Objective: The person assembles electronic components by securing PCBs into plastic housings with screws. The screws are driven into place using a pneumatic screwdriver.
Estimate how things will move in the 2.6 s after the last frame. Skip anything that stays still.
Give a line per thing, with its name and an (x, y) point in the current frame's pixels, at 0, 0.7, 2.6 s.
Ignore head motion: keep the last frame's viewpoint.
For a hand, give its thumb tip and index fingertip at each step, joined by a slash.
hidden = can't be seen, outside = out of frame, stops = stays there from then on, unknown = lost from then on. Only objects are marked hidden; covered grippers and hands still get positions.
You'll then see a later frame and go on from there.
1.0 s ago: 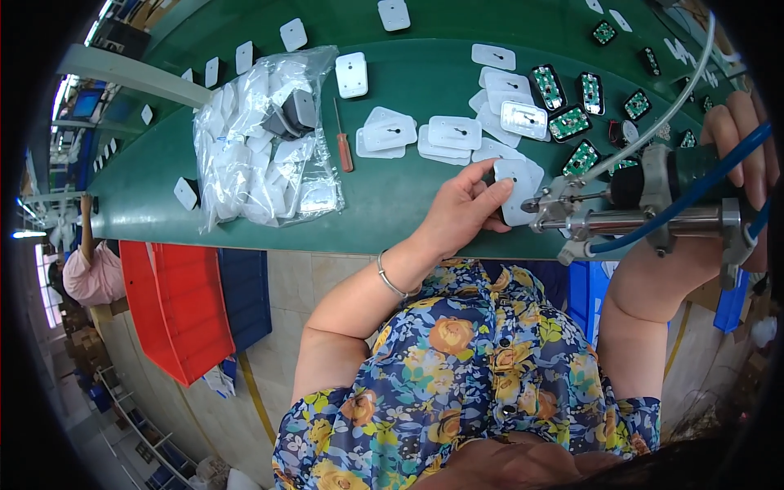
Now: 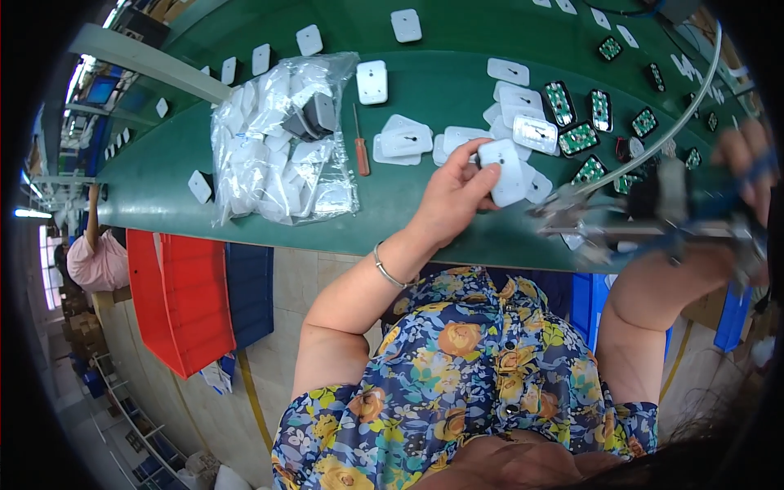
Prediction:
pneumatic screwdriver: (662, 196) (697, 185) (639, 138)
white plastic housing: (503, 171) (474, 21) (478, 11)
white plastic housing: (372, 82) (372, 82) (514, 218)
left hand: (505, 172)/(504, 148) (482, 25)/(464, 18) (528, 217)/(531, 193)

